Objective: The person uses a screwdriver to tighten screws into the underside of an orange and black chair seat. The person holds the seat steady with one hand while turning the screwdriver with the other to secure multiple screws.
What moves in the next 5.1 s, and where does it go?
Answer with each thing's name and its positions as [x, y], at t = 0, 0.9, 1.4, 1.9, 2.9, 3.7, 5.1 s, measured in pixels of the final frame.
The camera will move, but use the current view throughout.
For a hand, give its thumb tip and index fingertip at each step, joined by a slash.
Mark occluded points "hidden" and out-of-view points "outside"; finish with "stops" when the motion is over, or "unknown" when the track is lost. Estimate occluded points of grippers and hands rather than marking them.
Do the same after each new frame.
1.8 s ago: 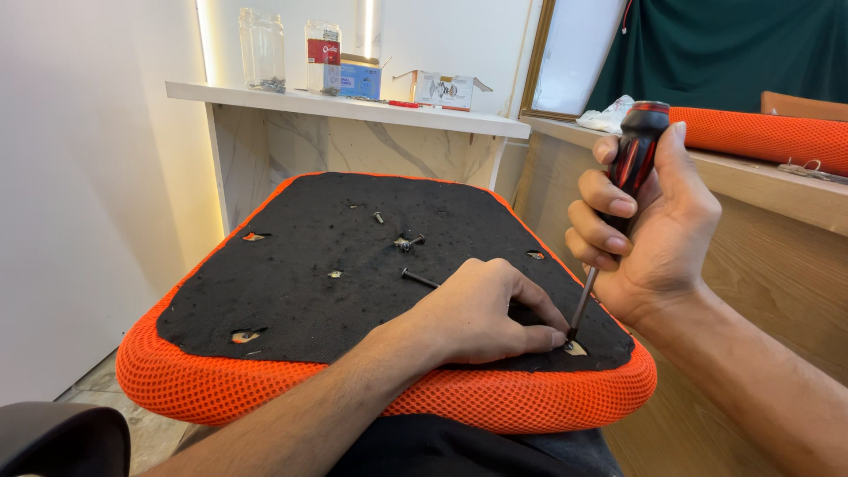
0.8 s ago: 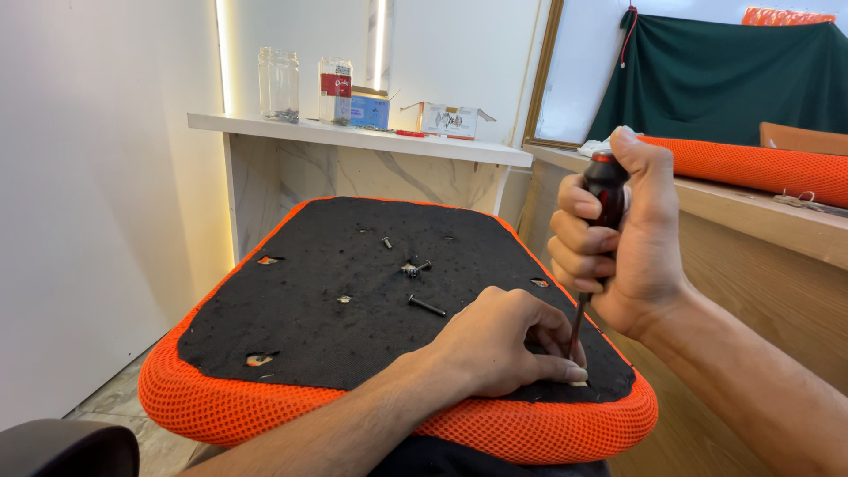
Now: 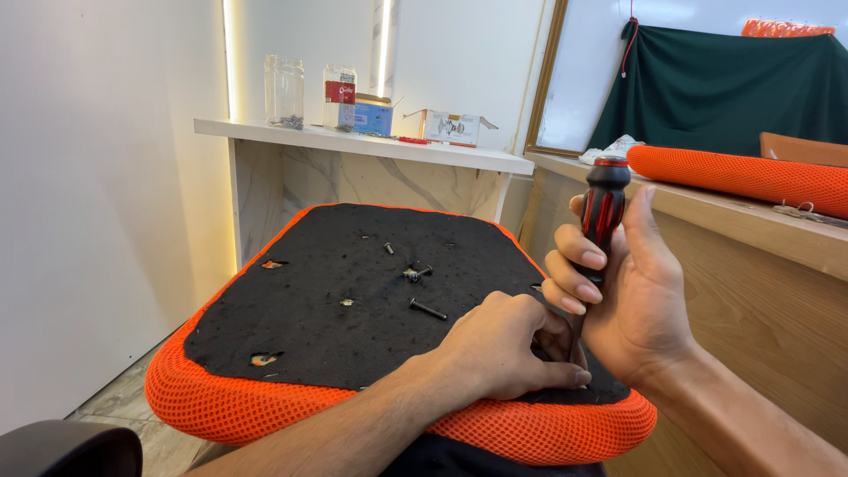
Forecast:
left hand: [582, 384]/[563, 373] [574, 381]/[574, 365] [560, 375]/[573, 362] [527, 365]/[574, 358] [559, 369]/[539, 337] [548, 380]/[566, 367] [533, 377]/[561, 370]
right hand: [646, 185]/[574, 211] [658, 198]/[588, 217] [659, 198]/[589, 218] [656, 199]/[590, 218] [644, 205]/[588, 228] [648, 198]/[586, 224] [647, 202]/[591, 231]

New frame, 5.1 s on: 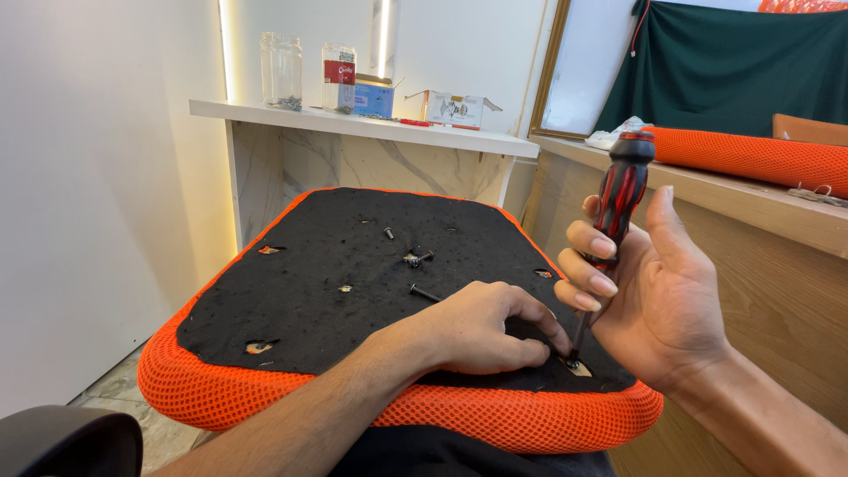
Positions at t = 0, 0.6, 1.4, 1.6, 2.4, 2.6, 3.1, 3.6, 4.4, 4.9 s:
red and black screwdriver: [607, 236] [610, 236] [613, 237] [612, 236] [616, 236] [612, 236] [614, 238] [615, 236] [620, 236] [627, 235]
right hand: [657, 182]/[598, 213] [661, 183]/[597, 215] [659, 181]/[601, 213] [668, 183]/[604, 211] [672, 179]/[603, 208] [666, 179]/[602, 207] [670, 183]/[602, 207] [664, 178]/[600, 207] [680, 179]/[611, 201] [683, 168]/[611, 194]

